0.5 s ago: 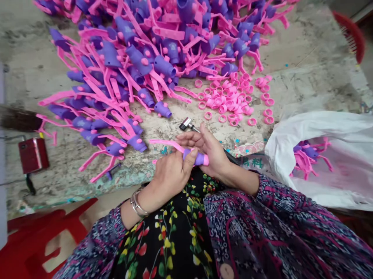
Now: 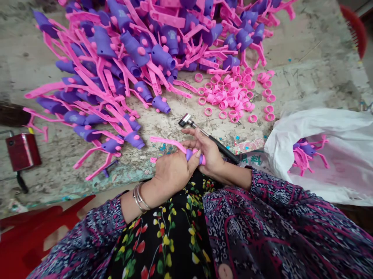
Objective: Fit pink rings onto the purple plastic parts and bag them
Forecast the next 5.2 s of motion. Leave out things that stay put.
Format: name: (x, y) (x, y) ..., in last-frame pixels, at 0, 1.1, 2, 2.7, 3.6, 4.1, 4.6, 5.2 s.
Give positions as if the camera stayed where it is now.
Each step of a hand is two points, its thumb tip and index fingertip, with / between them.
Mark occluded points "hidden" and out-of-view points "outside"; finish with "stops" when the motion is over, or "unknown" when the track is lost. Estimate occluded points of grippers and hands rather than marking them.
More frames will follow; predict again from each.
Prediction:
purple plastic part with pink handles and pink ring: (192, 156) (163, 129) (163, 116) (165, 123) (312, 149) hidden hidden hidden
small hammer with black handle: (214, 142) (206, 124) (198, 129) (202, 130) (208, 135) stops
purple plastic part with pink handles: (134, 139) (134, 139) (134, 139) (134, 139) (134, 141) (142, 150) (165, 158) (172, 139)
left hand: (198, 152)/(184, 161) (149, 119)/(166, 137) (151, 108)/(161, 120) (148, 111)/(166, 126) (139, 147)/(133, 131) (149, 159)/(142, 141) (158, 150)/(168, 141) (162, 138)/(168, 130)
right hand: (196, 126)/(185, 132) (218, 143)/(215, 132) (219, 148)/(214, 131) (214, 141)/(212, 129) unknown

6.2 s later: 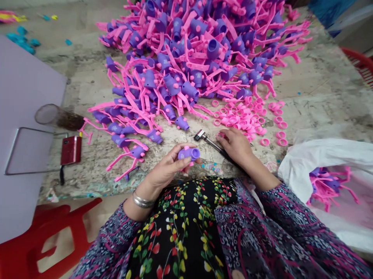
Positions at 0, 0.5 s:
purple plastic part with pink handles: (188, 155) (195, 170)
left hand: (192, 157)/(195, 149) (200, 156)/(199, 164)
right hand: (219, 138)/(218, 134) (206, 161)/(202, 150)

